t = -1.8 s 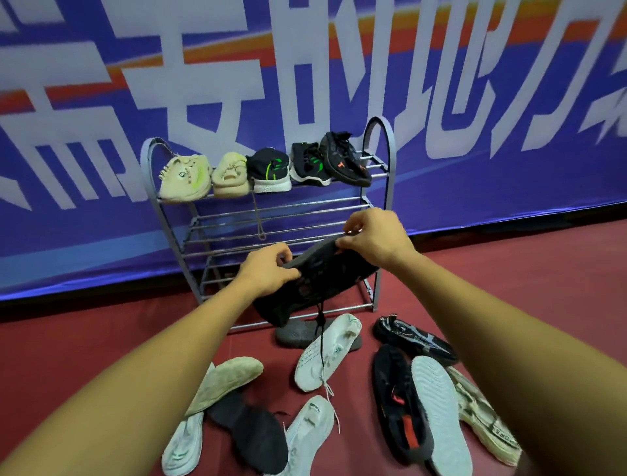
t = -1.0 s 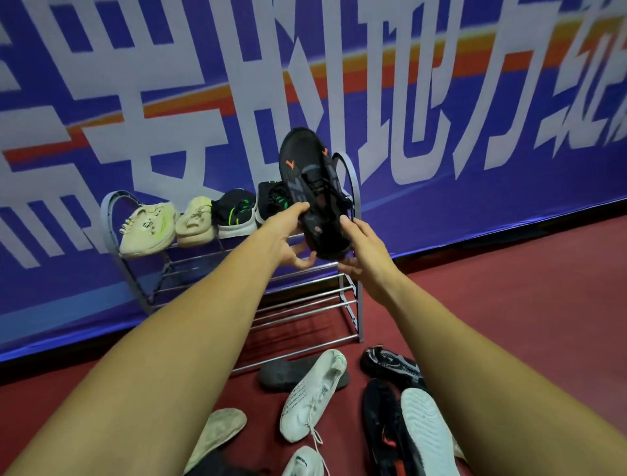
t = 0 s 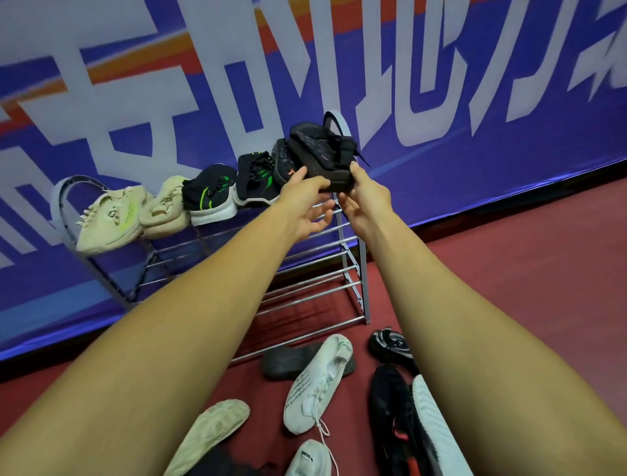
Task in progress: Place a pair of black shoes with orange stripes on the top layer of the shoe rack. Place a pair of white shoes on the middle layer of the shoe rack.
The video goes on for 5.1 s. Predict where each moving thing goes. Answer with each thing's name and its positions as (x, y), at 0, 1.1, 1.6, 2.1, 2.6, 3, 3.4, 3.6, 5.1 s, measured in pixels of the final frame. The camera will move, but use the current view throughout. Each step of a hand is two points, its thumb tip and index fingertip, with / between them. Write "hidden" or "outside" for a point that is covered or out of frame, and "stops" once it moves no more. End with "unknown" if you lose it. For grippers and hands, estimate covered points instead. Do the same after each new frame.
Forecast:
cream sneaker with lime accents: (165, 207) (165, 207) (165, 207) (163, 206) (139, 200) (144, 205) (154, 211) (153, 214) hidden
white lace-up sneaker: (311, 460) (311, 460) (311, 460) (311, 460) (311, 460) (311, 460) (311, 460) (311, 460) outside
left hand: (329, 184)/(310, 168) (305, 190)/(300, 180) (262, 207)/(270, 203) (158, 211)/(175, 226) (158, 222)/(158, 228) (153, 221)/(154, 232) (152, 219)/(163, 233) (151, 221)/(168, 237) outside/(284, 473)
right hand: (349, 167)/(342, 176) (332, 184)/(335, 186) (289, 215)/(295, 215) (200, 216)/(204, 227) (192, 214)/(190, 225) (239, 210)/(241, 213) (226, 207)/(223, 212) (216, 221)/(223, 231) (306, 466)/(325, 474)

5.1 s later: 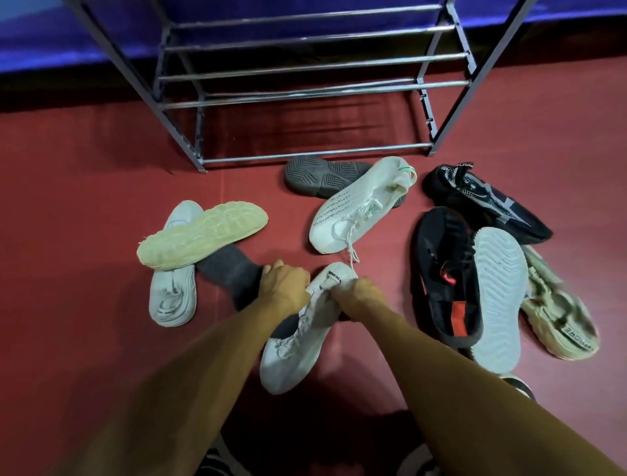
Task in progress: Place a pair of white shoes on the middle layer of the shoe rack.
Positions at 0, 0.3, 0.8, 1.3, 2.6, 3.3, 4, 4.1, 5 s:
white lace-up sneaker: (306, 329) (310, 322) (313, 252) (241, 137) outside outside outside stops
left hand: (308, 289)/(303, 284) (297, 286)/(299, 287) (286, 224)/(292, 223) (183, 79)/(210, 83) (161, 33)/(169, 34) outside outside outside/(128, 10) (459, 227)/(453, 227)
right hand: (331, 285)/(346, 293) (331, 287)/(345, 290) (354, 216)/(352, 216) (278, 58)/(293, 63) (221, 19)/(210, 30) outside outside (158, 7)/(173, 2) (461, 216)/(462, 222)

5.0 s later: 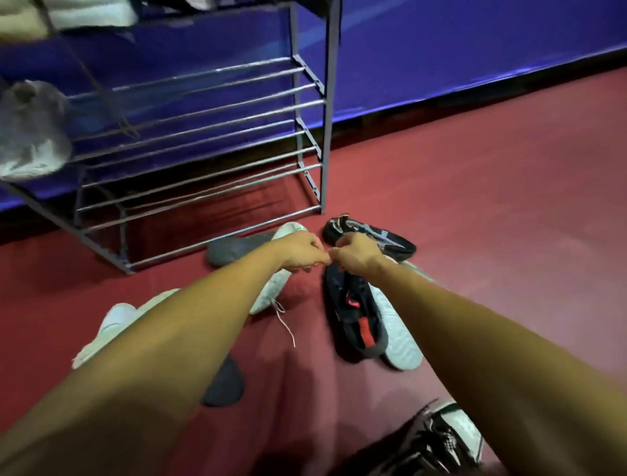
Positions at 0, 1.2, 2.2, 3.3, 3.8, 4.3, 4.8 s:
white lace-up sneaker: (395, 324) (391, 303) (197, 191) (113, 172) (87, 130) (76, 123) (84, 119)
left hand: (327, 263)/(326, 263) (366, 262)/(369, 257) (121, 124)/(139, 155) (58, 137)/(81, 153) (96, 158)/(109, 164) (75, 156)/(64, 157) (78, 139)/(74, 144)
right hand: (328, 254)/(333, 258) (409, 295)/(407, 292) (221, 200)/(226, 176) (140, 177)/(154, 198) (120, 141)/(117, 146) (88, 149)/(101, 144) (100, 155)/(105, 144)

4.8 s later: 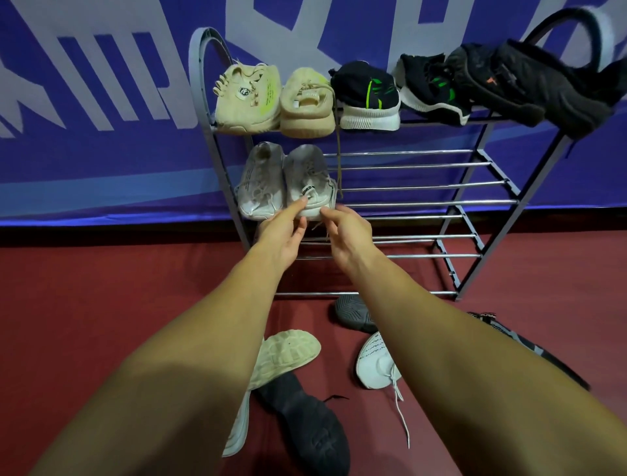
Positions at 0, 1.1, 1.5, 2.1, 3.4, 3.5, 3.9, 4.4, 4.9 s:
white knit sneaker with green trim: (378, 361) (378, 361) (401, 343) (403, 340) (360, 198) (356, 189) (356, 178) stops
left hand: (310, 200)/(302, 202) (361, 324)/(355, 327) (366, 358)/(360, 360) (370, 366)/(373, 357) (350, 259)/(357, 244) (351, 250)/(357, 235) (364, 221)/(353, 209) (363, 217)/(357, 214) (353, 220)/(350, 222)
right hand: (320, 215)/(326, 207) (380, 327)/(383, 332) (394, 367)/(398, 374) (408, 361)/(403, 363) (377, 245)/(382, 250) (372, 233)/(374, 240) (372, 216)/(380, 223) (374, 205)/(374, 212) (368, 211)/(365, 223)

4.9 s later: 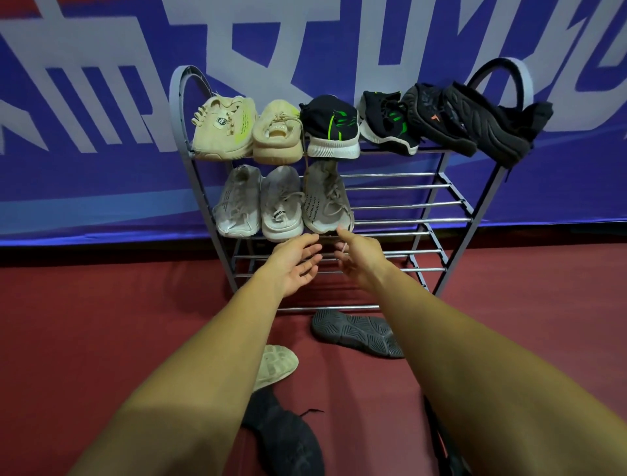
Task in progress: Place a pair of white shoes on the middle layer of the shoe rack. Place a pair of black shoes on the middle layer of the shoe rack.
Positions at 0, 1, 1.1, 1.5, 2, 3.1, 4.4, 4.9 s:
white knit sneaker with green trim: (246, 372) (246, 372) (246, 372) (190, 412) (195, 414) (366, 330) (389, 211) (379, 199)
left hand: (321, 237)/(320, 239) (211, 373)/(208, 373) (200, 390)/(197, 388) (201, 440)/(210, 421) (201, 427)/(205, 431) (357, 280)/(350, 294) (387, 235)/(380, 240) (385, 218)/(374, 229)
right hand: (337, 229)/(334, 240) (225, 377)/(229, 382) (224, 392)/(226, 397) (206, 437)/(204, 438) (224, 415)/(219, 412) (378, 308)/(379, 315) (399, 239)/(401, 231) (392, 222)/(392, 228)

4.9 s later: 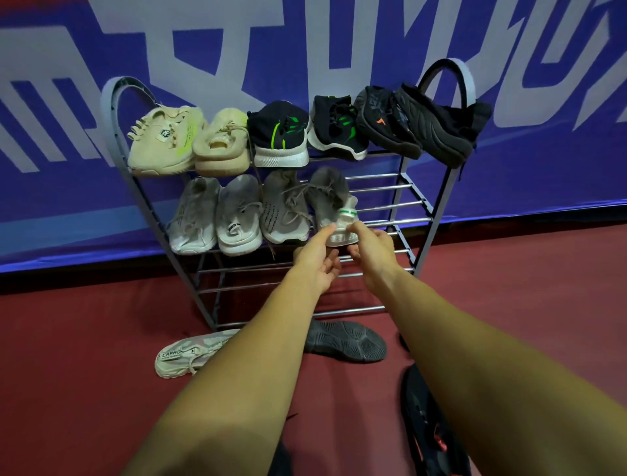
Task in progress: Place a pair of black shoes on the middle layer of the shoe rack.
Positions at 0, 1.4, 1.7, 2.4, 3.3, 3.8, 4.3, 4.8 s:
black sneaker with white pattern: (281, 461) (281, 461) (281, 461) (249, 448) (297, 364) (370, 327) (400, 286) (395, 229)
left hand: (341, 225)/(333, 235) (300, 325)/(299, 327) (256, 369)/(268, 373) (249, 447)/(243, 444) (286, 375)/(287, 360) (348, 307)/(353, 336) (397, 293)/(388, 292) (395, 241)/(387, 240)
right hand: (348, 228)/(350, 234) (294, 333)/(304, 340) (286, 381)/(298, 385) (253, 459)/(262, 461) (325, 361)/(320, 351) (392, 299)/(389, 299) (419, 276)/(411, 276) (402, 237)/(402, 240)

